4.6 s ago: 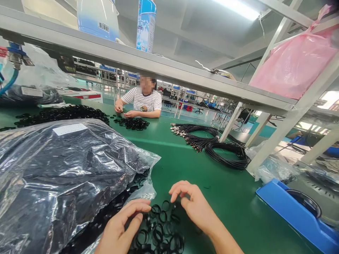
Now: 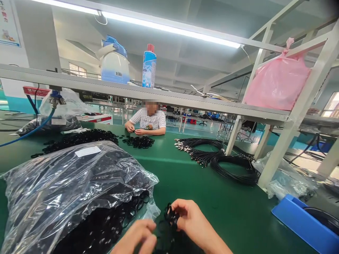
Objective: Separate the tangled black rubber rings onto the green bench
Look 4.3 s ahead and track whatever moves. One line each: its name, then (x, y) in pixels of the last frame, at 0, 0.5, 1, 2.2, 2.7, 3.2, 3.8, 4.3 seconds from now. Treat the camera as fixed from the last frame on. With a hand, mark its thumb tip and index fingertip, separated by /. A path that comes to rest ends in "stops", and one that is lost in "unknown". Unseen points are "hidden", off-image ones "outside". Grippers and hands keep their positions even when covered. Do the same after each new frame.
tangled bunch of black rubber rings: (171, 216) (155, 236) (155, 234) (151, 246) (148, 241) (148, 243) (148, 246) (144, 233)
right hand: (175, 224)/(170, 220) (168, 238)/(153, 223) (170, 225)/(160, 222) (167, 227)/(161, 227) (163, 236)/(161, 234) (183, 213)/(176, 216) (163, 233)/(161, 230) (175, 239)/(169, 239)

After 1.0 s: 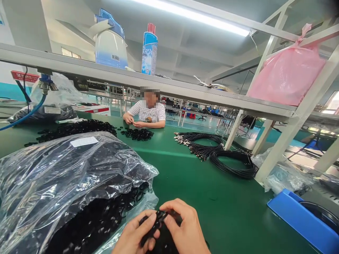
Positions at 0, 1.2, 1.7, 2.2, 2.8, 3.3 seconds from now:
tangled bunch of black rubber rings: (154, 224) (149, 235) (147, 231) (147, 233) (147, 236) (143, 224)
right hand: (169, 216)/(159, 213) (166, 217)/(160, 217) (162, 226)/(160, 224) (182, 204)/(175, 207) (162, 223)/(160, 221) (174, 229)/(168, 230)

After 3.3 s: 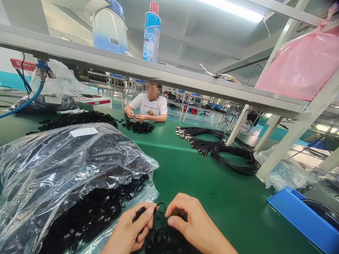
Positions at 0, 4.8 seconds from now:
left hand: (158, 207)/(155, 219) (157, 205)/(150, 224)
right hand: (173, 221)/(167, 221) (165, 219)/(161, 226)

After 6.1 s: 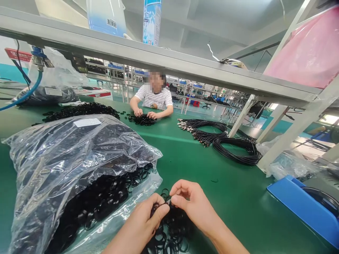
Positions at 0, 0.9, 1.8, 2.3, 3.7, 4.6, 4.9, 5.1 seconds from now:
tangled bunch of black rubber rings: (158, 208) (152, 218) (154, 206) (153, 204) (154, 215) (160, 204) stops
left hand: (169, 202)/(164, 214) (160, 186)/(165, 210) (164, 192)/(161, 204) (164, 191)/(160, 204) (165, 191)/(168, 208) (166, 197)/(164, 201) (166, 195)/(162, 205) (166, 196)/(163, 207)
right hand: (173, 200)/(171, 199) (160, 208)/(158, 212) (170, 193)/(171, 190) (168, 201)/(165, 201) (166, 202)/(167, 209) (169, 192)/(169, 196) (164, 201)/(167, 200) (172, 197)/(172, 200)

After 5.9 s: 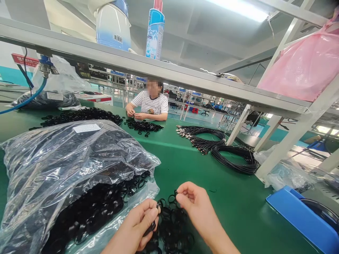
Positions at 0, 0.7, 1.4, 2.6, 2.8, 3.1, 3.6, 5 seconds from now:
tangled bunch of black rubber rings: (151, 220) (156, 217) (156, 215) (149, 231) (148, 228) (149, 226) (155, 209) (164, 211)
left hand: (162, 205)/(156, 219) (164, 207)/(161, 218) (161, 216)/(161, 225) (159, 217)/(155, 221) (160, 211)/(154, 220) (158, 199)/(162, 215) (158, 201)/(152, 219) (162, 207)/(162, 218)
right hand: (177, 198)/(176, 198) (164, 210)/(167, 205) (164, 213)/(163, 211) (180, 203)/(175, 205) (187, 200)/(179, 203) (161, 220)/(155, 225) (171, 205)/(170, 209) (168, 208)/(165, 211)

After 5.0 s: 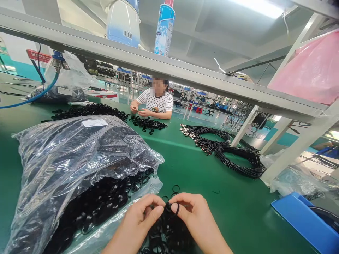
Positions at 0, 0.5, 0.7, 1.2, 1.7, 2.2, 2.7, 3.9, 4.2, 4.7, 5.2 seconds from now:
left hand: (166, 204)/(165, 214) (169, 209)/(169, 211) (172, 217)/(167, 218) (166, 206)/(165, 216) (166, 206)/(165, 217) (163, 209)/(164, 202) (160, 214)/(163, 219) (162, 211)/(163, 221) (159, 212)/(160, 220) (161, 214)/(163, 220) (161, 214)/(166, 220)
right hand: (172, 205)/(169, 207) (175, 207)/(172, 205) (176, 211)/(172, 208) (169, 214)/(169, 207) (166, 213)/(166, 210) (172, 214)/(174, 208) (173, 216)/(172, 214) (166, 219)/(167, 216) (167, 219)/(162, 216) (169, 214)/(164, 211) (171, 216)/(166, 212)

